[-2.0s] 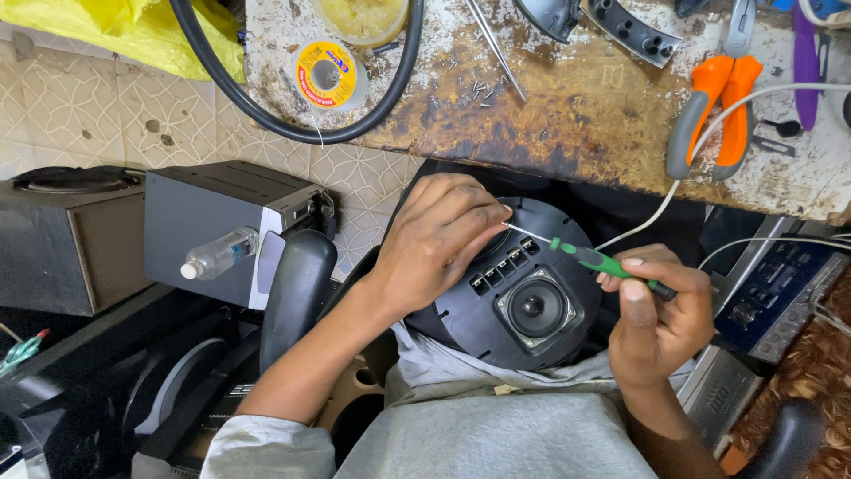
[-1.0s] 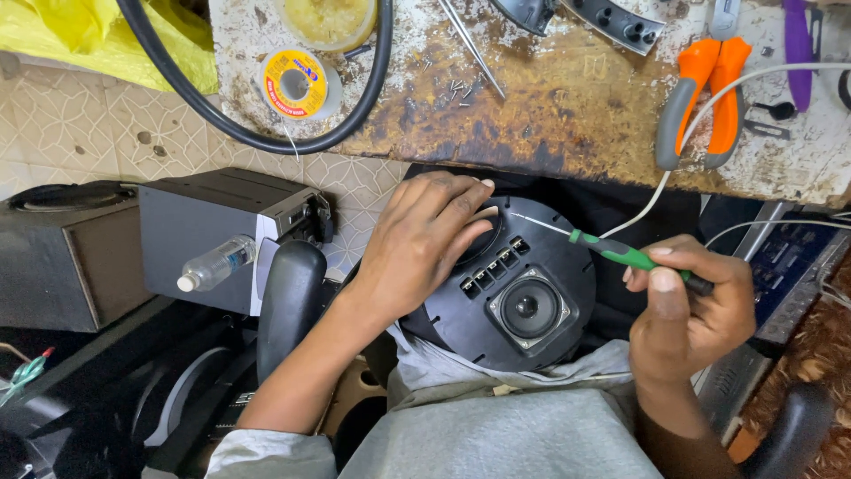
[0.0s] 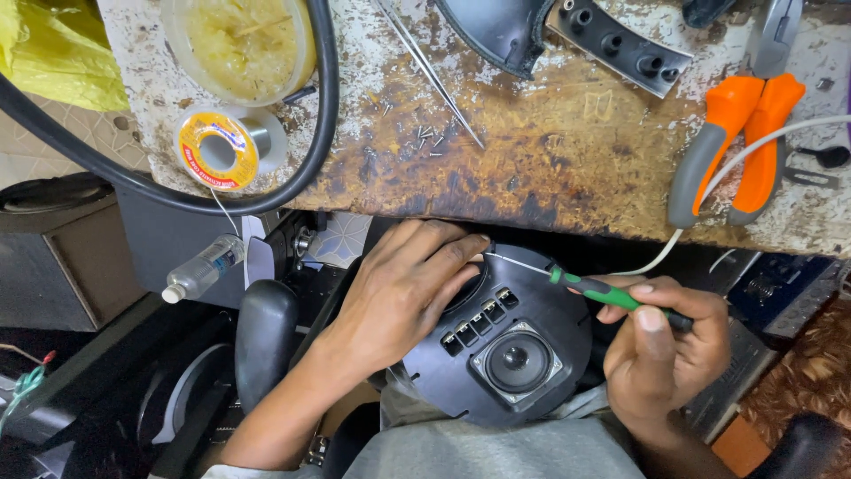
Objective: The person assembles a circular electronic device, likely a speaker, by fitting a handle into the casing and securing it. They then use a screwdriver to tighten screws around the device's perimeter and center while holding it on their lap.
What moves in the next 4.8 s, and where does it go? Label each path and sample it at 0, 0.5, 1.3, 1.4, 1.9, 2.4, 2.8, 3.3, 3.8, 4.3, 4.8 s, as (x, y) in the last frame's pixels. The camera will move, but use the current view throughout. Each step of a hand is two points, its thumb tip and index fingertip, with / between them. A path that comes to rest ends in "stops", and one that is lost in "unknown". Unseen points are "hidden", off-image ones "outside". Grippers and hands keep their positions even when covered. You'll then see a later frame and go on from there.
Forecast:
green-handled screwdriver: (598, 290) (596, 292) (606, 285) (595, 285) (630, 313) (710, 478) (672, 474) (631, 461) (593, 433) (583, 405) (581, 400)
round black speaker casing: (495, 331) (494, 327) (491, 333) (492, 328) (492, 332) (492, 352) (493, 360) (492, 361) (487, 356) (481, 357) (481, 353)
left hand: (479, 270)/(485, 240) (475, 268)/(484, 238) (474, 272)/(482, 243) (474, 273)/(482, 244) (476, 272)/(482, 244) (477, 293)/(483, 262) (482, 298)/(485, 268) (478, 297)/(483, 270) (474, 291)/(479, 270) (471, 292)/(476, 274) (466, 290)/(474, 270)
right hand: (649, 312)/(652, 300) (645, 313)/(648, 300) (657, 316)/(661, 299) (648, 314)/(650, 298) (682, 334)/(703, 322) outside outside outside/(647, 475) (597, 458)/(607, 439) (617, 453)/(600, 422) (612, 438)/(608, 416)

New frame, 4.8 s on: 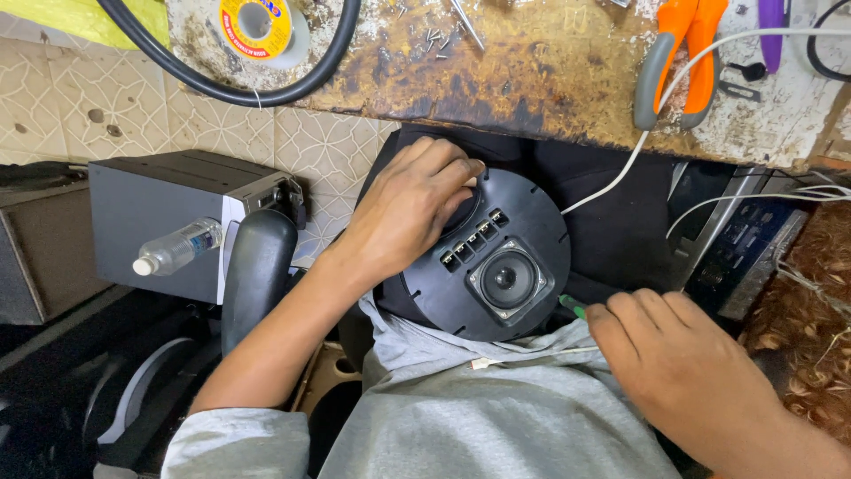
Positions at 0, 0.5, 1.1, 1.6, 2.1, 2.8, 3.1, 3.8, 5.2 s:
green-handled screwdriver: (576, 306) (582, 310) (577, 307) (578, 310) (571, 310) (582, 312) (578, 314) (497, 13) (558, 182)
left hand: (471, 192)/(479, 173) (472, 193)/(480, 172) (473, 194)/(478, 176) (469, 195)/(477, 179) (469, 195)/(479, 181) (469, 196)/(478, 179) (467, 193)/(476, 174) (464, 186)/(470, 165) (443, 165)/(451, 138)
right hand: (607, 335)/(601, 317) (573, 339)/(625, 347) (614, 332)/(608, 318) (574, 334)/(625, 346) (578, 333)/(607, 328) (572, 341)/(629, 354) (595, 358)/(590, 319) (520, 12)/outside (602, 193)/(598, 177)

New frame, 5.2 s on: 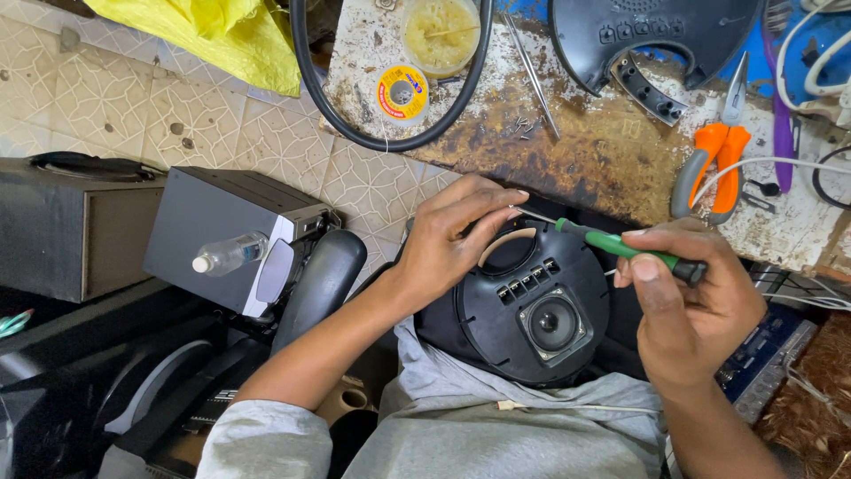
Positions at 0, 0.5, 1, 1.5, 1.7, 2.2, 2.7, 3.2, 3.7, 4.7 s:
green-handled screwdriver: (608, 242) (607, 243) (649, 267) (686, 402) (670, 420) (646, 426) (624, 426) (599, 412) (568, 392) (568, 391)
left hand: (515, 217)/(524, 197) (512, 218)/(522, 195) (522, 228)/(513, 167) (482, 313)/(431, 251) (510, 344)/(471, 276) (511, 351)/(472, 310) (516, 357)/(486, 315) (513, 357)/(486, 314) stops
right hand: (643, 254)/(639, 243) (638, 255)/(634, 244) (697, 277)/(686, 266) (742, 419)/(738, 401) (706, 435)/(701, 415) (672, 440)/(670, 424) (640, 447)/(642, 433) (609, 429)/(612, 420) (594, 419)/(577, 402) (550, 411)/(615, 429)

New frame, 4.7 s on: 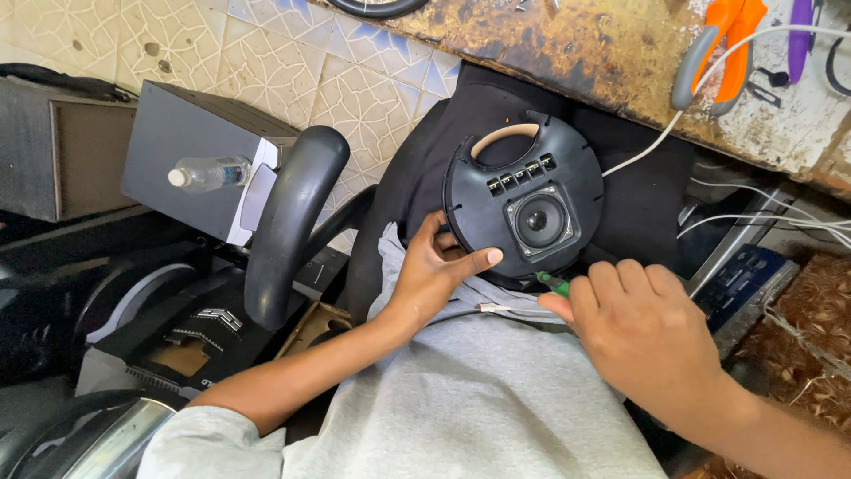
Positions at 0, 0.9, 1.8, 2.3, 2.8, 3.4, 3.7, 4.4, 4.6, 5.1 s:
green-handled screwdriver: (556, 283) (544, 284) (544, 284) (553, 286) (577, 76) (586, 62) (599, 73) (595, 65) (613, 86) (639, 168)
round black speaker casing: (524, 198) (526, 202) (530, 202) (534, 198) (536, 195) stops
left hand: (496, 253)/(470, 219) (496, 254)/(473, 219) (498, 255)/(473, 220) (499, 250)/(475, 218) (504, 249)/(477, 215) (431, 166)/(408, 150) (422, 161)/(412, 133) (437, 159)/(436, 136) (439, 126)/(452, 105) (523, 88)/(561, 106)
right hand: (537, 303)/(601, 319) (574, 304)/(561, 297) (578, 295)/(573, 315) (559, 310)/(575, 312) (588, 109)/(584, 75) (591, 85)/(582, 56) (604, 99)/(603, 62) (603, 92)/(600, 49) (625, 117)/(622, 77) (667, 192)/(659, 165)

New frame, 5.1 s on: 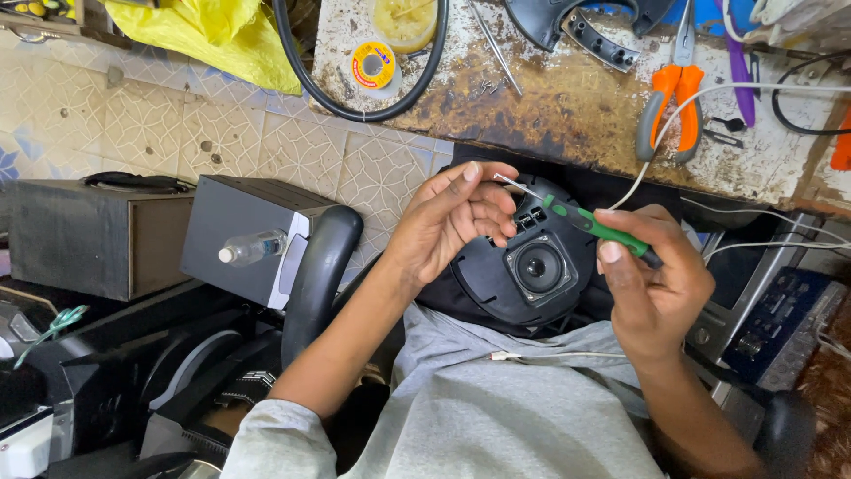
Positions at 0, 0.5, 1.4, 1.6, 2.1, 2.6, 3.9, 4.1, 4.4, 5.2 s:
green-handled screwdriver: (585, 222) (583, 225) (603, 243) (587, 259) (559, 280) (553, 296) (498, 264) (497, 261) stops
round black speaker casing: (520, 251) (520, 251) (521, 244) (519, 244) (510, 248) (506, 247) (497, 248) stops
left hand: (477, 169)/(515, 177) (488, 178)/(506, 186) (500, 246)/(476, 214) (493, 257)/(476, 220) (479, 267)/(484, 221) (471, 265)/(480, 222) (469, 260)/(473, 225) stops
right hand: (609, 241)/(602, 218) (609, 243)/(599, 224) (627, 252)/(637, 244) (599, 267)/(604, 257) (563, 291)/(570, 281) (565, 313)/(572, 305) (483, 284)/(525, 294) (514, 282)/(509, 279) (506, 274)/(495, 257) (519, 266)/(511, 275)

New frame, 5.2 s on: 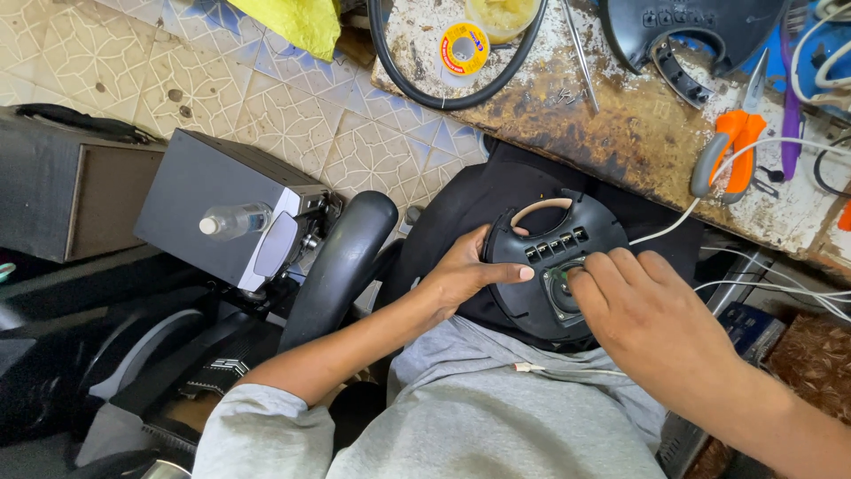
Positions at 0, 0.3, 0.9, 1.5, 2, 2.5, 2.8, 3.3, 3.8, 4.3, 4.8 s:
green-handled screwdriver: (569, 278) (569, 277) (568, 277) (569, 277) (569, 276) (568, 276) (568, 273) (647, 260) (655, 131) (683, 179) (672, 285)
right hand: (600, 287)/(590, 296) (601, 289)/(587, 286) (557, 292)/(601, 302) (561, 290)/(604, 300) (559, 292)/(602, 301) (610, 285)/(595, 292) (571, 291)/(595, 302) (625, 283)/(649, 257) (662, 135)/(668, 132) (698, 184)/(708, 184) (688, 299)/(693, 296)

